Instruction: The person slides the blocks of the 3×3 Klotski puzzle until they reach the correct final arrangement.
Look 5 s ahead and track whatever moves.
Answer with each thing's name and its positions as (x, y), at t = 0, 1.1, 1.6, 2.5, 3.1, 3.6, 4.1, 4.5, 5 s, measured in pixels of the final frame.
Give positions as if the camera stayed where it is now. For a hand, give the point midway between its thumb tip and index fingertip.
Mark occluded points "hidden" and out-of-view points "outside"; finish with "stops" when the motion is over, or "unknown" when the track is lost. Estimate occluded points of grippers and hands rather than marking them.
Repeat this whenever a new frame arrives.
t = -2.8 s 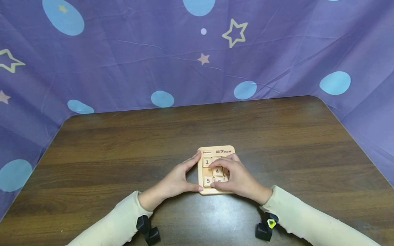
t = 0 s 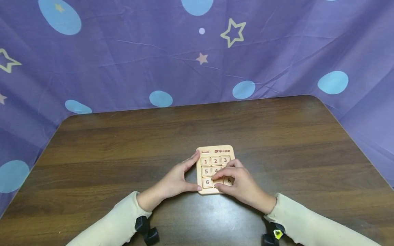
wooden number 4 tile: (216, 171) (217, 179) stops
wooden number 7 tile: hidden hidden hidden (227, 171) (221, 171) (219, 171) stops
right hand: (210, 183) (216, 179) (219, 177) (228, 170) (223, 170) (220, 171) stops

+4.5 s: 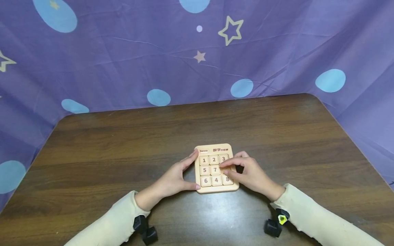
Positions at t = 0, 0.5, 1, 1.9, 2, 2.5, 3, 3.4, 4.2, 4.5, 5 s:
wooden number 4 tile: (216, 180) (216, 180) (216, 180) (216, 180) (216, 180) (216, 180) (216, 180) (217, 180) (227, 179) stops
wooden number 8 tile: (227, 180) (227, 180) (228, 179) (225, 168) (225, 169) hidden hidden hidden hidden (225, 169) (225, 169)
right hand: (218, 170) (218, 172) (222, 177) (221, 169) (221, 168) (214, 177) (207, 181) (208, 181) (219, 180) (215, 173) (214, 177)

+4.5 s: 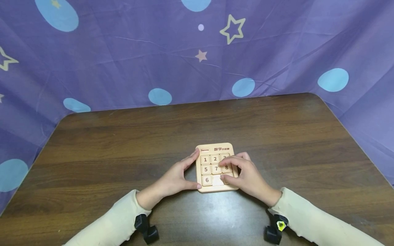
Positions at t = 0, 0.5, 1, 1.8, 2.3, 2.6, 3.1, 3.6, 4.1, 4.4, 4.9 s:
wooden number 5 tile: (206, 169) (206, 169) (206, 169) (206, 169) (209, 169) (216, 169) stops
wooden number 6 tile: (207, 180) (207, 180) (207, 180) (207, 180) (207, 180) (207, 180) (207, 180) (207, 180) (207, 175) (206, 170) (206, 170)
wooden number 7 tile: (217, 169) (217, 176) (215, 179) stops
right hand: (216, 172) (215, 176) (211, 176) (197, 170) (199, 171) (206, 170) (208, 174) (205, 181) (204, 176) (203, 171) (210, 174)

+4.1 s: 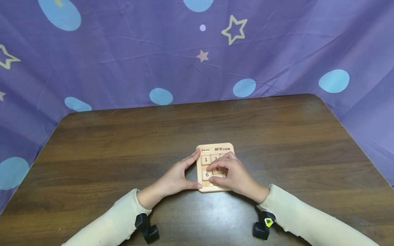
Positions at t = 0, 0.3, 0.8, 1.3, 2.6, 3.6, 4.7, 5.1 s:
wooden number 5 tile: (217, 169) (217, 169) (217, 169) (217, 169) (217, 169) (217, 170) (217, 174) (218, 178)
right hand: (204, 176) (204, 171) (211, 174) (219, 179) (213, 175) (216, 170) (215, 174) (217, 177)

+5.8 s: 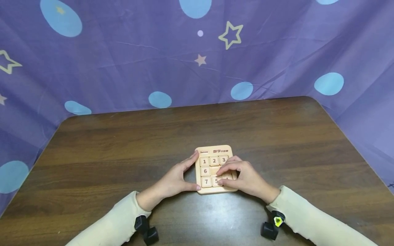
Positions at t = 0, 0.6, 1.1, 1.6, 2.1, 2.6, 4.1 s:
right hand: (213, 180) (203, 174) (199, 173) (206, 172) (207, 172) (222, 170) (226, 169)

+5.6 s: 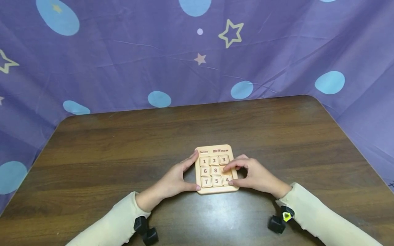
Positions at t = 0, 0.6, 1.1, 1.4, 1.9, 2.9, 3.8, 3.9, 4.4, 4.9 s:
wooden number 5 tile: (217, 181) (217, 181) (217, 181) (217, 181) (217, 181) (217, 181) (225, 180) (226, 180) (227, 180) hidden
wooden number 4 tile: (227, 180) (226, 175) (225, 169) stops
right hand: (222, 177) (222, 174) (222, 169) (222, 168) (217, 173) (207, 182) (216, 182) (218, 182) (216, 178) (214, 175)

